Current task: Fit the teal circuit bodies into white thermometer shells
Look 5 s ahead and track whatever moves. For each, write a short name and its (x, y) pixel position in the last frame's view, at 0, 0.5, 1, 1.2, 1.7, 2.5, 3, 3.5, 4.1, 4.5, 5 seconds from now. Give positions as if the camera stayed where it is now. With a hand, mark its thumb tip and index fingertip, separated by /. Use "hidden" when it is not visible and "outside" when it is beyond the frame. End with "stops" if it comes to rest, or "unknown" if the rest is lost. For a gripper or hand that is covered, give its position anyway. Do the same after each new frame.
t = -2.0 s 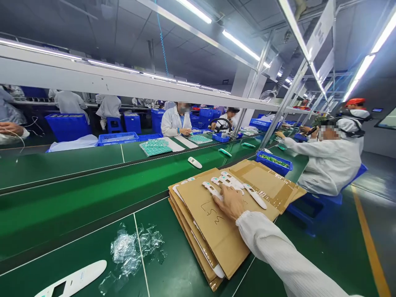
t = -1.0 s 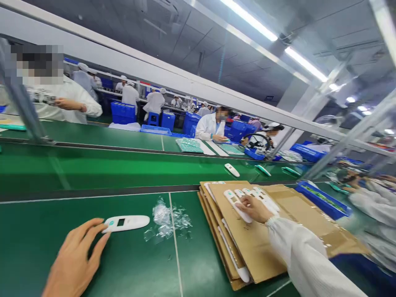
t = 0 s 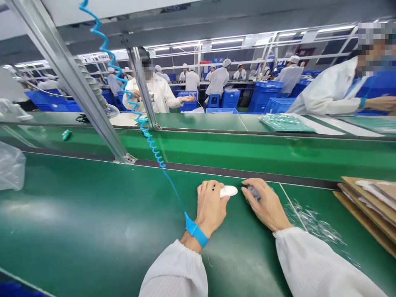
white thermometer shell with teal button: (223, 191) (209, 180) (215, 180) (216, 181) (224, 188) (221, 188) (228, 189) (239, 199) (234, 216) (237, 211) (226, 203)
bunch of clear plastic lenses: (253, 193) (264, 203) (265, 202) (284, 194) (276, 195) (269, 201) (276, 193) stops
left hand: (225, 196)/(225, 188) (209, 187)/(208, 179) (209, 187)/(211, 179) (212, 189)/(213, 179) (220, 196)/(221, 184) (221, 186)/(212, 177) (223, 192)/(225, 185) (233, 192)/(231, 177) (249, 195)/(244, 198) (252, 199)/(248, 198) (239, 198)/(236, 191)
right hand: (243, 187)/(241, 183) (263, 194)/(260, 188) (260, 200)/(258, 188) (276, 190)/(273, 182) (267, 194)/(263, 188) (259, 200)/(257, 191) (266, 192)/(266, 182) (253, 202)/(247, 199) (246, 210)/(243, 205) (249, 206)/(247, 199) (250, 205)/(248, 199)

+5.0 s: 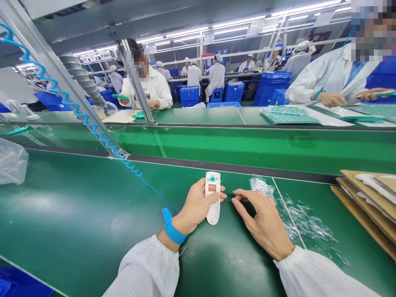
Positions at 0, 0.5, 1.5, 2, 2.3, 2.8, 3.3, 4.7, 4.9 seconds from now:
white thermometer shell with teal button: (213, 198) (210, 198) (206, 197) (206, 197) (206, 197) (200, 196) (200, 199) (205, 198) (204, 198)
left hand: (223, 193)/(221, 186) (219, 186)/(220, 186) (214, 179)/(215, 187) (214, 178)/(215, 186) (214, 180)/(215, 186) (205, 171)/(209, 186) (206, 172)/(206, 183) (211, 178)/(212, 185) (210, 178)/(212, 186)

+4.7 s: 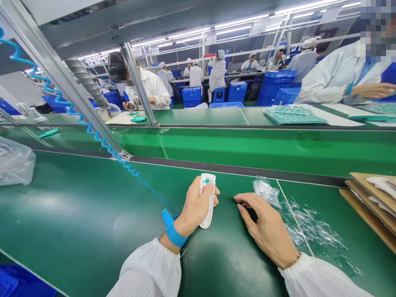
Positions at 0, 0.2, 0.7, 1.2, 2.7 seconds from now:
white thermometer shell with teal button: (207, 200) (206, 201) (207, 200) (191, 173) (198, 181)
left hand: (213, 181)/(214, 188) (213, 180)/(214, 188) (212, 181)/(214, 184) (191, 180)/(193, 165) (200, 185)/(201, 176)
right hand: (241, 205)/(235, 199) (241, 205)/(235, 200) (253, 196)/(249, 190) (271, 187)/(270, 180) (259, 192)/(255, 187)

